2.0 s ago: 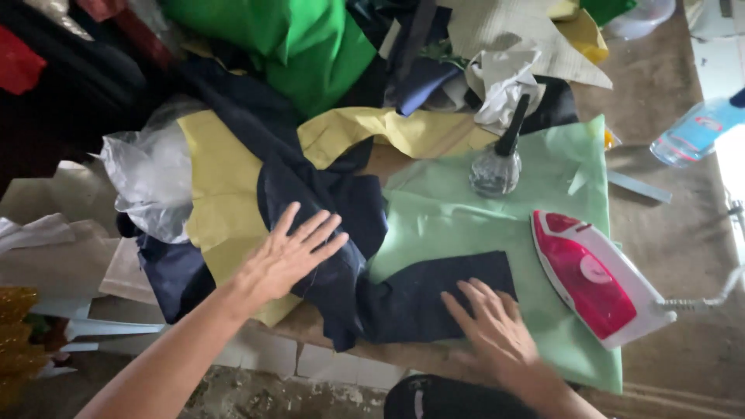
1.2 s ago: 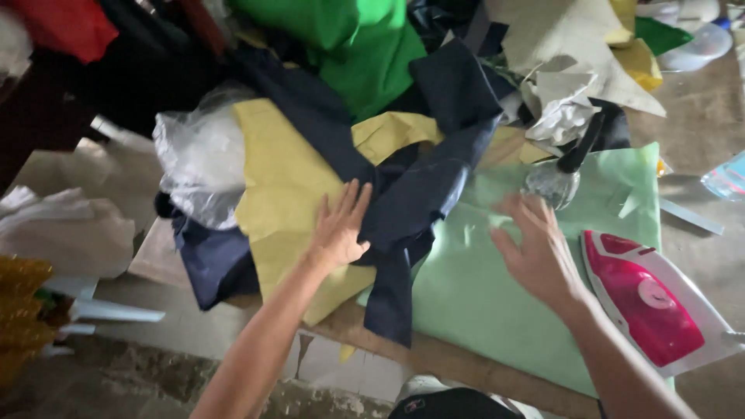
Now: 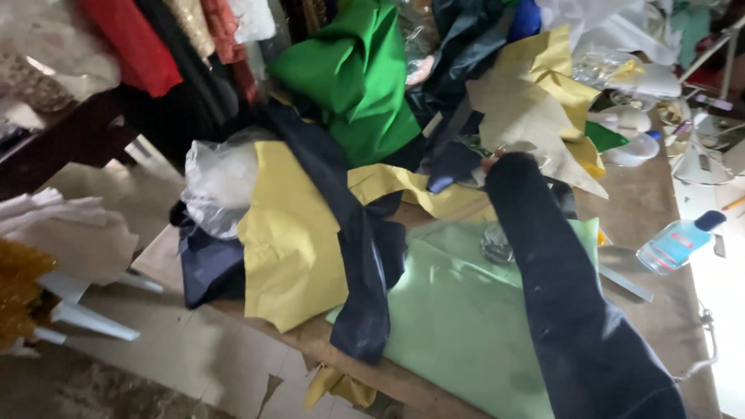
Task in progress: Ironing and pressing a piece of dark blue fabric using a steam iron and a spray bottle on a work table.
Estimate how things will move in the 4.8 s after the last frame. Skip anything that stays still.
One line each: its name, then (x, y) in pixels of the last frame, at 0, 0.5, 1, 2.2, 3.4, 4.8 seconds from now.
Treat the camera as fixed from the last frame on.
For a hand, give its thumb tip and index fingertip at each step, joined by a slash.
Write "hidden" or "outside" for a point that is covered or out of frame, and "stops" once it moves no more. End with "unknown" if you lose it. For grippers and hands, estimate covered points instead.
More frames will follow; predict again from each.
dark blue fabric sleeve: (565, 297) (413, 270) (444, 324) (410, 288) (386, 296) (385, 266)
right hand: (443, 183)/(433, 170) (535, 200)/(523, 201) unknown

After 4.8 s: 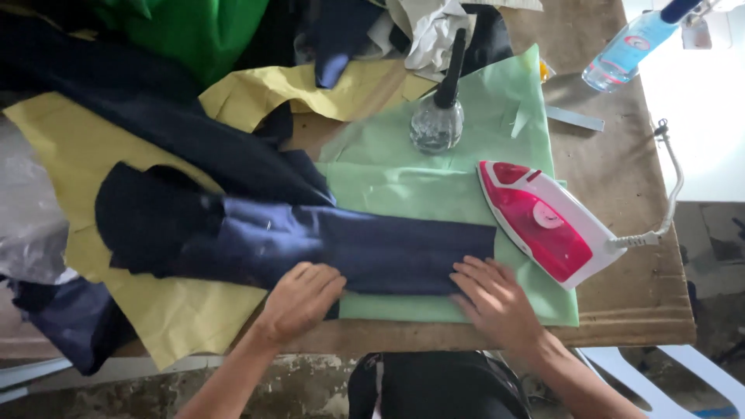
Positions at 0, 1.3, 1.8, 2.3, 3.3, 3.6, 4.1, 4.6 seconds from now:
dark blue fabric sleeve: (305, 242) (319, 269) (314, 270) (338, 285) (389, 279) (389, 275) (376, 278) (293, 248)
left hand: (340, 289)/(344, 279) (428, 274)/(424, 262) (429, 256)/(422, 261) (389, 262)/(380, 250) (252, 229)/(221, 228) (235, 246)/(222, 257) (162, 252)/(175, 265) (213, 174)/(198, 168)
right hand: (454, 297)/(453, 279) (482, 283)/(484, 280) (471, 282)/(478, 258) (487, 274)/(489, 267) (544, 273)/(545, 262) (552, 276)/(554, 267) (550, 276)/(550, 274) (449, 250)/(453, 258)

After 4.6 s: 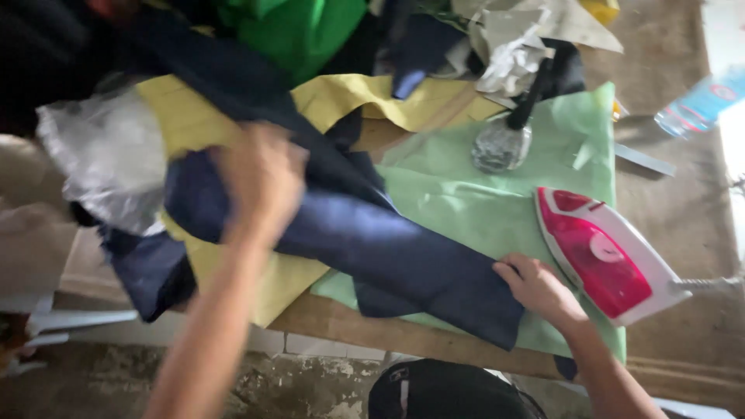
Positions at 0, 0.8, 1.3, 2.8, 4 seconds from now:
dark blue fabric sleeve: (347, 239) (335, 229) (340, 223) (334, 222) (349, 224)
left hand: (298, 158)/(287, 150) (486, 296)/(496, 251) (521, 298)/(536, 264) (521, 306)/(536, 250) (440, 210)/(430, 206)
right hand: (499, 266)/(500, 275) (498, 258)/(514, 245) (475, 306)/(492, 275) (622, 224)/(617, 223) (482, 271)/(506, 236)

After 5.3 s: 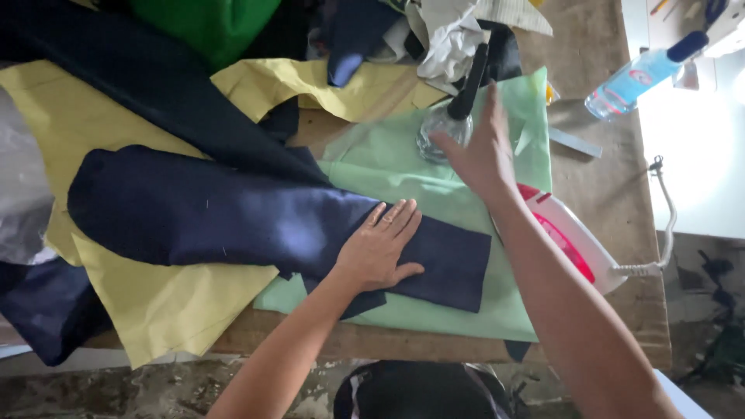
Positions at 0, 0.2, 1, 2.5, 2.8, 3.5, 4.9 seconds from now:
pink and white steam iron: (565, 239) (565, 239) (565, 239) (552, 237) (496, 281) (448, 276) (471, 278)
clear spray bottle with black nozzle: (446, 126) (441, 123) (528, 376) (458, 124) stops
left hand: (424, 270)/(420, 211) (424, 271)/(420, 209) (425, 273)/(421, 209) (423, 271)/(418, 208) (423, 273)/(413, 203) (373, 236)/(371, 200) (372, 235)/(372, 199)
right hand: (434, 137)/(494, 81) (438, 105)/(466, 70) (493, 317)/(504, 323) (549, 212)/(544, 188) (491, 266)/(478, 237) (436, 276)/(426, 246) (458, 274)/(456, 241)

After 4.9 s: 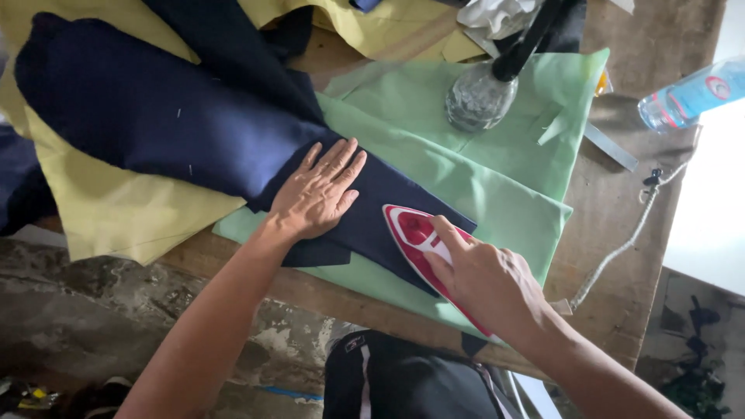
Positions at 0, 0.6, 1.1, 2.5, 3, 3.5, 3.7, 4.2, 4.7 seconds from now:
pink and white steam iron: (442, 265) (526, 315) (453, 238) (406, 209) (474, 252) (474, 241) (480, 251) (443, 257) (434, 266)
left hand: (355, 192)/(365, 154) (356, 193)/(364, 154) (357, 194)/(362, 152) (345, 176)/(331, 115) (412, 189)/(402, 149) (410, 194)/(405, 151) (400, 187)/(398, 151) (368, 159)/(378, 134) (351, 157)/(355, 128)
right hand: (431, 258)/(440, 222) (521, 291)/(517, 262) (441, 221)/(447, 190) (380, 189)/(387, 163) (457, 239)/(470, 208) (468, 228)/(475, 197) (471, 235)/(474, 205) (431, 256)/(427, 218) (417, 266)/(417, 231)

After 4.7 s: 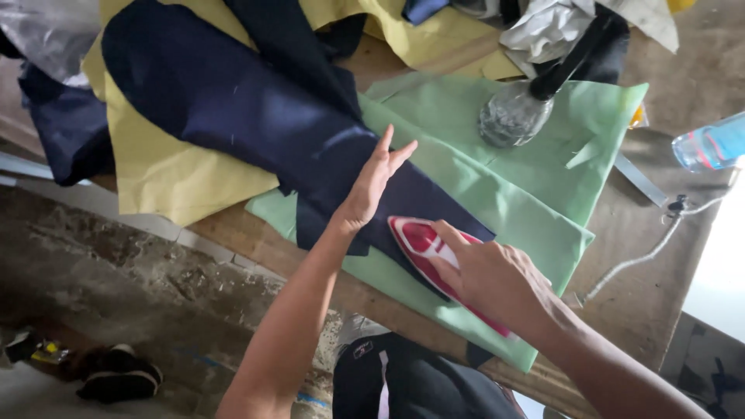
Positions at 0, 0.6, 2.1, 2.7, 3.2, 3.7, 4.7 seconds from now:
pink and white steam iron: (449, 268) (480, 295) (480, 238) (484, 273) (422, 252) (451, 250) (493, 259)
left hand: (385, 153)/(391, 128) (380, 156)/(387, 126) (399, 159)/(419, 144) (353, 169)/(346, 147) (316, 178)/(272, 171) (307, 183)/(267, 170) (447, 264)/(424, 212)
right hand: (435, 261)/(438, 230) (468, 287)/(477, 254) (466, 223)/(477, 196) (478, 254)/(479, 231) (405, 238)/(408, 208) (438, 235)/(448, 207) (479, 241)/(489, 214)

